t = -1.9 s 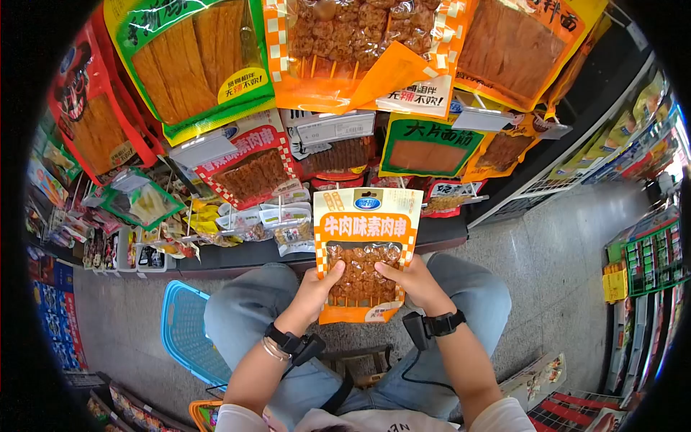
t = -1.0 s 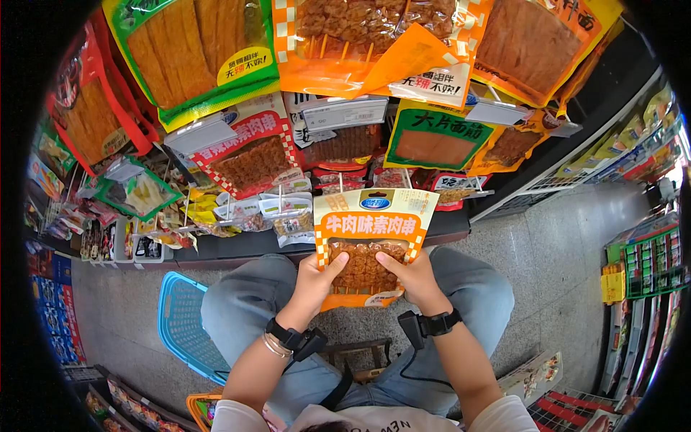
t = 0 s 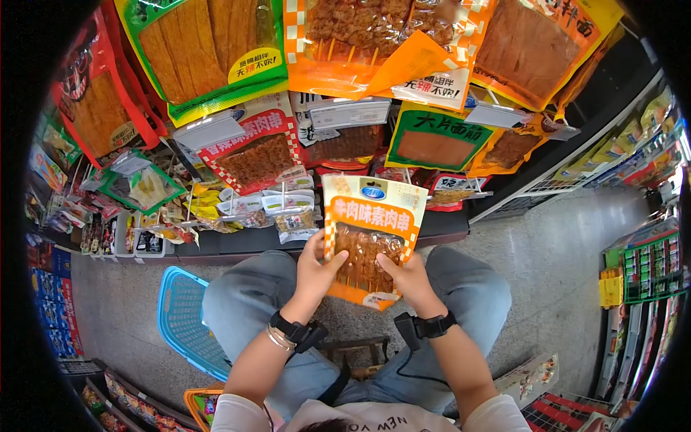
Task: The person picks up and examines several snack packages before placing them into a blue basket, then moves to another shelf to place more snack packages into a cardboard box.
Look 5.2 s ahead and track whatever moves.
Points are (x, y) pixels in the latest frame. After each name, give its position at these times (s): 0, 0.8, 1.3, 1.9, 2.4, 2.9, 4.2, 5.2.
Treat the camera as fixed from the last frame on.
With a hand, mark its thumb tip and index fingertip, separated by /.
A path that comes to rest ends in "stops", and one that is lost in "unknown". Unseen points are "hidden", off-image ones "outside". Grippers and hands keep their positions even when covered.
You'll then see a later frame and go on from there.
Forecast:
orange skewer snack packet: (368, 240) (355, 241) (364, 250) (238, 301) (191, 355) (219, 346) (218, 340) (218, 340)
orange skewer snack packet: (383, 27) (383, 27) (383, 27) (383, 27) (383, 27) (383, 27) (383, 27) outside
left hand: (347, 252)/(331, 233) (349, 261)/(351, 245) (351, 264)/(353, 247) (284, 371)/(223, 316) (196, 367)/(199, 355) (221, 354)/(220, 350) (203, 306)/(204, 298) (319, 65)/(278, 36)
right hand: (379, 257)/(378, 246) (390, 247)/(395, 227) (391, 266)/(387, 245) (282, 351)/(278, 330) (211, 350)/(200, 327) (233, 328)/(226, 324) (218, 312)/(216, 304) (482, 89)/(482, 64)

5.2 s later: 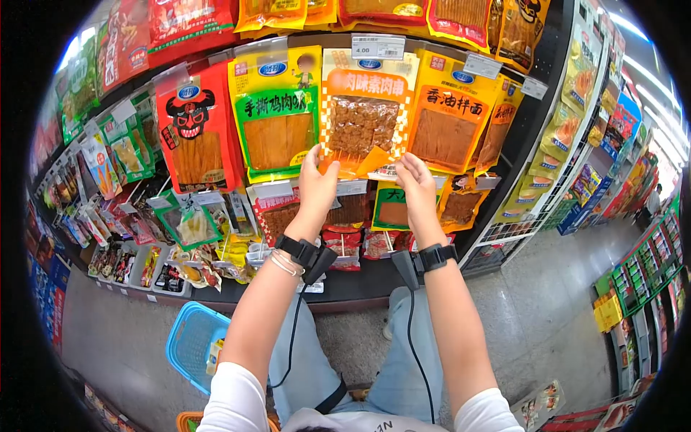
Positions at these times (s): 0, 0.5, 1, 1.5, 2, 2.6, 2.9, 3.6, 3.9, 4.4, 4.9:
orange skewer snack packet: (365, 113) (367, 121) (350, 215) (355, 283) (351, 288) (339, 286) (342, 278) (327, 285) (329, 288) (338, 276) (205, 312)
left hand: (336, 161)/(317, 146) (333, 156)/(326, 153) (337, 248)/(333, 227) (345, 297)/(347, 294) (345, 306)/(347, 304) (335, 299)/(336, 298) (342, 301)/(318, 288) (322, 291)/(327, 294) (323, 291)/(328, 292) (341, 321)/(345, 313) (219, 340)/(217, 332)
right hand: (399, 166)/(405, 155) (401, 151)/(402, 151) (381, 248)/(381, 230) (370, 329)/(365, 313) (362, 303)/(363, 288) (351, 300)/(353, 288) (351, 298)/(353, 292) (354, 292)/(354, 287) (357, 293)/(359, 290) (369, 287)/(366, 278) (275, 341)/(270, 315)

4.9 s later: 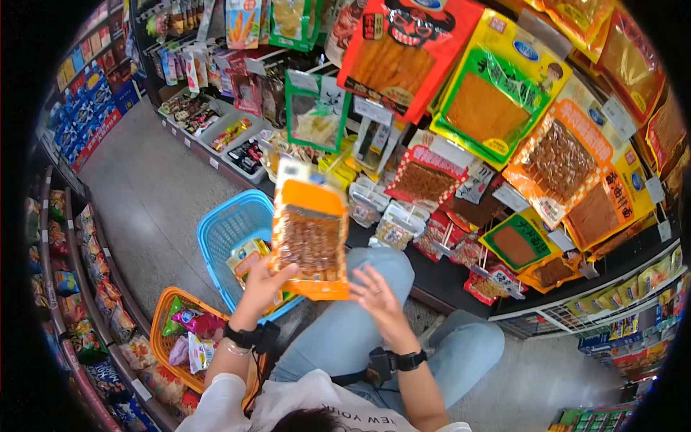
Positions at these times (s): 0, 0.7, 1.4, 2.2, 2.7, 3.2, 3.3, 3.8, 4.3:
orange skewer snack packet: (310, 232) (254, 273) stops
red bull-face snack packet: (403, 52) (403, 52) (403, 52) (403, 41) (416, 67) (427, 223) (435, 251) (436, 286) (434, 274)
left hand: (298, 266)/(298, 254) (262, 281)/(258, 274) (320, 150)/(323, 135) (349, 60)/(351, 60) (349, 78)/(352, 75) (409, 244)/(409, 229) (418, 272)/(421, 257) (420, 300)/(422, 290) (429, 310)/(431, 293)
right hand: (361, 300)/(367, 269) (332, 288)/(323, 277) (393, 218)/(388, 201) (424, 100)/(437, 92) (433, 119)/(438, 107) (449, 258)/(445, 247) (441, 283)/(441, 272) (432, 307)/(435, 297) (421, 313)/(429, 293)

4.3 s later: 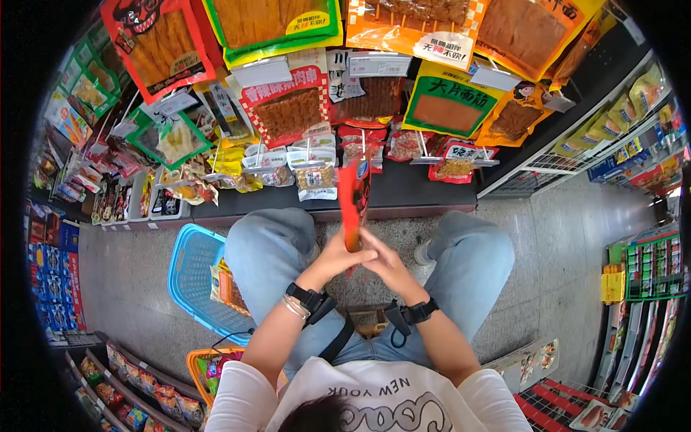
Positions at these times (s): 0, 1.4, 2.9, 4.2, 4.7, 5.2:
red bull-face snack packet: (353, 205) (229, 243) (192, 268) hidden hidden (183, 275)
red bull-face snack packet: (159, 43) (159, 43) (159, 43) (142, 24) (132, 57) (198, 166)
left hand: (372, 249)/(368, 224) (210, 272)/(206, 256) (180, 281)/(183, 282) (112, 85)/(118, 79) (102, 113)/(108, 104) (177, 216)/(179, 196)
right hand: (363, 257)/(363, 228) (269, 257)/(267, 238) (209, 239)/(210, 237) (168, 70)/(187, 34) (151, 91)/(168, 49) (212, 202)/(216, 171)

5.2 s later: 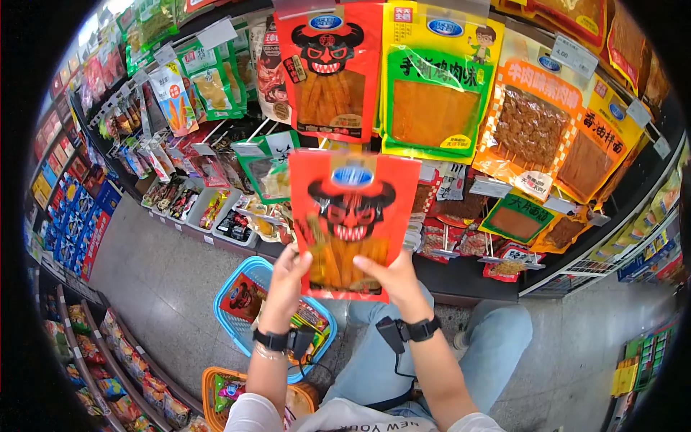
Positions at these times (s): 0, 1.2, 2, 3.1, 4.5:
red bull-face snack packet: (349, 225) (324, 298) (275, 323) (245, 297) (242, 309)
left hand: (311, 257)/(312, 240) (334, 328)/(327, 321) (253, 337)/(251, 327) (227, 307)/(224, 304) (276, 339)/(273, 335)
right hand: (359, 259)/(365, 235) (355, 363)/(352, 334) (318, 335)/(319, 320) (288, 320)/(287, 316) (322, 313)/(334, 306)

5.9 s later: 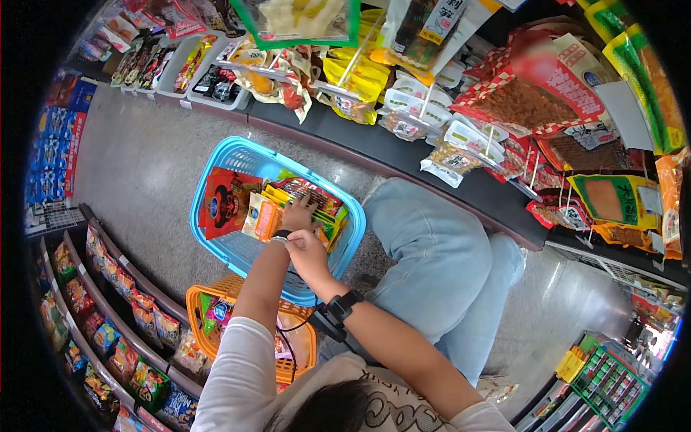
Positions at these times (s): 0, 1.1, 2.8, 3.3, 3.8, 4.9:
left hand: (321, 223)/(314, 205) (311, 217)/(305, 218) (471, 304)/(475, 299) unknown
right hand: (288, 241)/(289, 239) (279, 239)/(281, 235) (597, 386)/(603, 370) unknown

